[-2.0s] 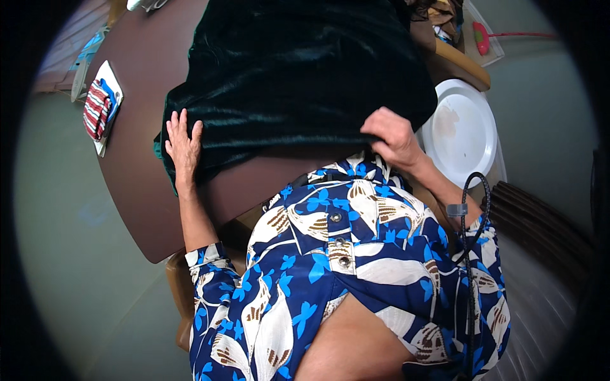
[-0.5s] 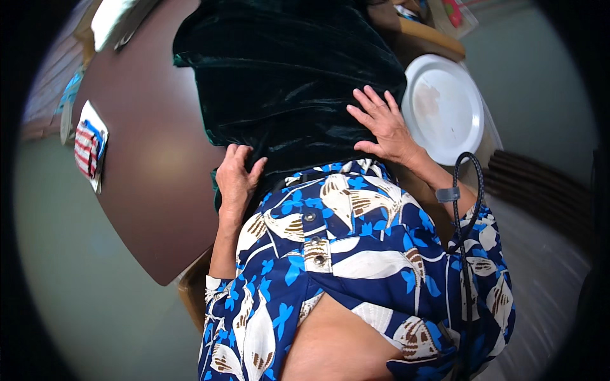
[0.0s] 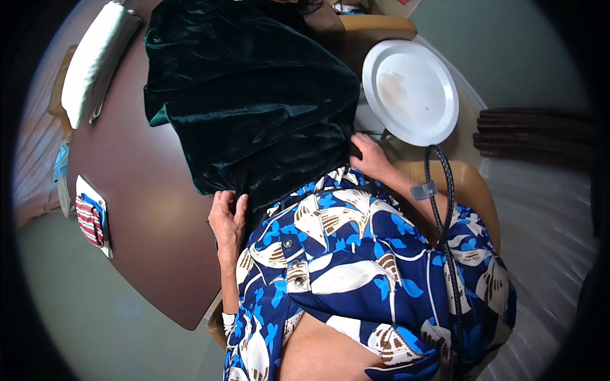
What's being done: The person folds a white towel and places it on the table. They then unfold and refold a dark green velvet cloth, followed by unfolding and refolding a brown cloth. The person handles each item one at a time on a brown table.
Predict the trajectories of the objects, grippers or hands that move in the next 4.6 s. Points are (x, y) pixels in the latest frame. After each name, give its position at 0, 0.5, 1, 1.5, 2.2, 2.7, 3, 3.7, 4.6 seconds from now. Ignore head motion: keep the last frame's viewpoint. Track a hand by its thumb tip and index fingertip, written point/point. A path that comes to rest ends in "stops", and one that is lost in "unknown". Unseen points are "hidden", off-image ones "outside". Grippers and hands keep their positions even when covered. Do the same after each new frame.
dark green velvet cloth: (262, 100) (258, 103) (248, 91) (262, 85) stops
brown cloth garment: (319, 11) (319, 11) (319, 11) (319, 11) outside hidden (214, 57) (210, 104) (192, 121)
left hand: (244, 196)/(235, 195) (256, 193)/(245, 193) (220, 128)/(206, 111) (228, 109)/(207, 90) (234, 125)/(210, 105) (222, 104)/(201, 87) (168, 165)/(186, 145) (160, 179)/(162, 170) (209, 165)/(204, 154)
right hand: (354, 156)/(350, 140) (371, 164)/(368, 160) (282, 89)/(271, 66) outside outside unknown

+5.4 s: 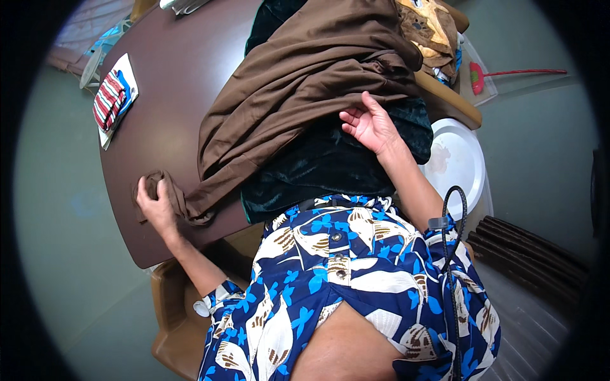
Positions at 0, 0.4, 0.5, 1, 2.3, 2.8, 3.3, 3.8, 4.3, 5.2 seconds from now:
dark green velvet cloth: (329, 162) (329, 162) (329, 162) (329, 162) (329, 162) (360, 115) (363, 105) (394, 103) (381, 101) (350, 66)
brown cloth garment: (305, 86) (316, 83) (335, 88) (290, 104) (232, 119) (265, 94) (253, 89) (253, 84) (251, 90) (184, 138)
left hand: (159, 182)/(144, 178) (285, 144)/(263, 102) (270, 128)/(261, 101) (108, 174)/(110, 168) (108, 230)/(115, 218) (199, 170)/(164, 162) (167, 175)/(154, 169) (157, 177)/(144, 174) (156, 173)/(142, 170) (189, 99)/(188, 89)
right hand: (364, 94)/(353, 99) (337, 127)/(324, 121) (308, 168)/(297, 166) (325, 128)/(312, 126) (312, 121)/(308, 112) (280, 148)/(270, 132) (341, 140)/(345, 138) (338, 122)/(342, 114) (385, 123)/(389, 119) (334, 120)/(333, 93)

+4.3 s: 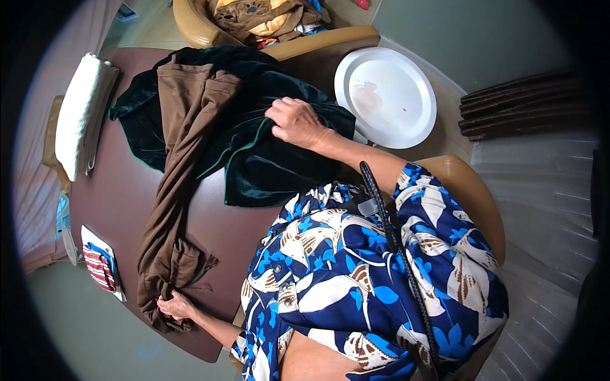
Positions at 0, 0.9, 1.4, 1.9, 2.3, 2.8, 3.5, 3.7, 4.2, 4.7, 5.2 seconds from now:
dark green velvet cloth: (253, 114) (193, 126) (212, 86) (212, 82) (209, 120) (213, 118) (226, 120) (219, 117) (219, 119) (223, 124) (226, 124)
brown cloth garment: (178, 181) (163, 258) (163, 260) (161, 257) (163, 261) (160, 261) (162, 266) (162, 263) (163, 263) (165, 270) (157, 265)
left hand: (169, 292)/(159, 297) (142, 231)/(137, 225) (137, 260)/(148, 249) (139, 262)/(151, 253) (139, 264)/(152, 254) (143, 264)/(149, 259) (139, 267)/(153, 258) (139, 266)/(155, 257) (145, 260)/(150, 259) (148, 258)/(149, 266) (136, 260)/(150, 256)
right hand: (274, 126)/(273, 120) (235, 163)/(213, 146) (211, 106)/(206, 101) (222, 80)/(222, 72) (284, 169)/(283, 163) (203, 73)/(202, 55) (212, 49)/(217, 43) (215, 49)/(218, 42) (215, 47)/(215, 40) (214, 47)/(217, 41) (267, 97)/(263, 77)

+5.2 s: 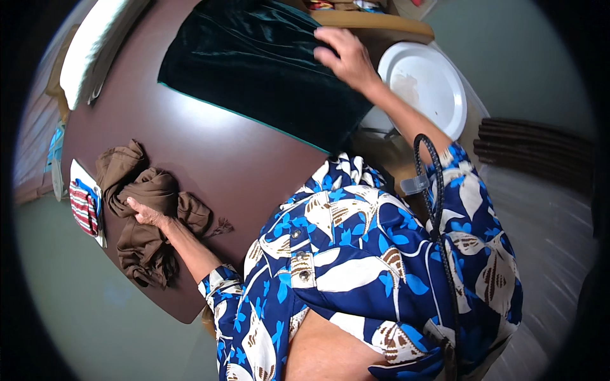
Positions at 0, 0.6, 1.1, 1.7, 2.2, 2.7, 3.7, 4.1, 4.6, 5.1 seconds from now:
dark green velvet cloth: (267, 71) (270, 79) (271, 74) (266, 64) (281, 34) (197, 98) stops
brown cloth garment: (151, 205) (153, 198) (155, 201) (155, 203) (158, 198) (154, 200) (182, 184) (211, 185) (211, 181) (220, 179)
left hand: (129, 196)/(144, 195) (130, 190)/(147, 196) (131, 191)/(147, 199) (131, 188)/(146, 198) (138, 190)/(152, 193) (132, 189)/(148, 201) (207, 191)/(193, 173) (247, 209)/(233, 191) (186, 233)/(177, 233) (168, 237)/(175, 238)
right hand: (319, 57)/(319, 36) (339, 131)/(337, 132) (340, 153)/(342, 147) (272, 113)/(265, 103) (225, 71)/(220, 53) (245, 172)/(231, 164) (229, 133)/(224, 128) (245, 102)/(239, 95) (367, 17)/(357, 12) (315, 99)/(307, 86)

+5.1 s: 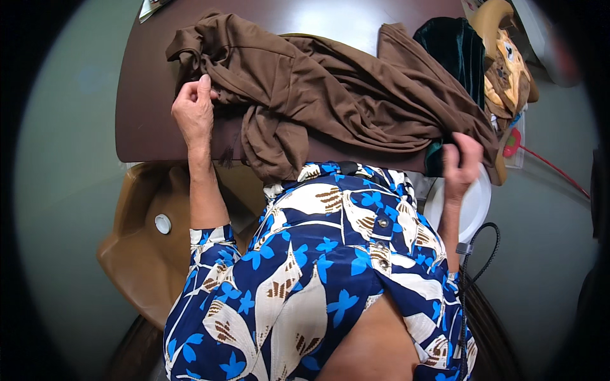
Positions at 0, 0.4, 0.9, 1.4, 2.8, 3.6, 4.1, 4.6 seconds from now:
brown cloth garment: (319, 95) (337, 92) (313, 98) (281, 134) (302, 43) (278, 52) (288, 51) (307, 56)
left hand: (211, 75)/(211, 84) (226, 66)/(218, 87) (94, 107)/(110, 82) (42, 180)/(41, 165) (174, 116)/(150, 107) (118, 110)/(131, 94) (289, 85)/(296, 72) (205, 133)/(209, 103)
right hand: (450, 147)/(460, 136) (423, 144)/(421, 130) (428, 156)/(427, 152) (424, 148)/(425, 133) (419, 133)/(421, 120) (396, 124)/(396, 98) (353, 95)/(344, 81) (443, 73)/(432, 61)

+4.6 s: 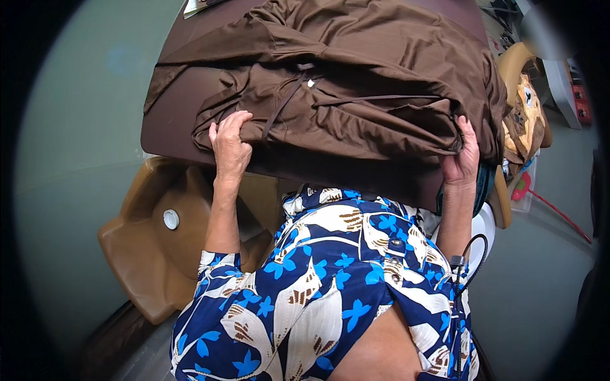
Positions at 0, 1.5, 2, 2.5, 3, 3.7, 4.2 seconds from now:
brown cloth garment: (348, 86) (406, 116) (398, 85) (346, 93) (377, 87) (426, 88) (410, 88)
left hand: (239, 139)/(248, 111) (379, 195)/(388, 154) (369, 123)/(379, 116) (167, 104)/(186, 97) (273, 145)/(258, 125) (261, 111)/(290, 102) (258, 109)/(283, 114)
right hand: (464, 118)/(456, 106) (535, 176)/(526, 148) (536, 60)/(523, 39) (405, 129)/(401, 121) (398, 144)/(400, 140) (300, 187)/(292, 122) (342, 136)/(336, 132)

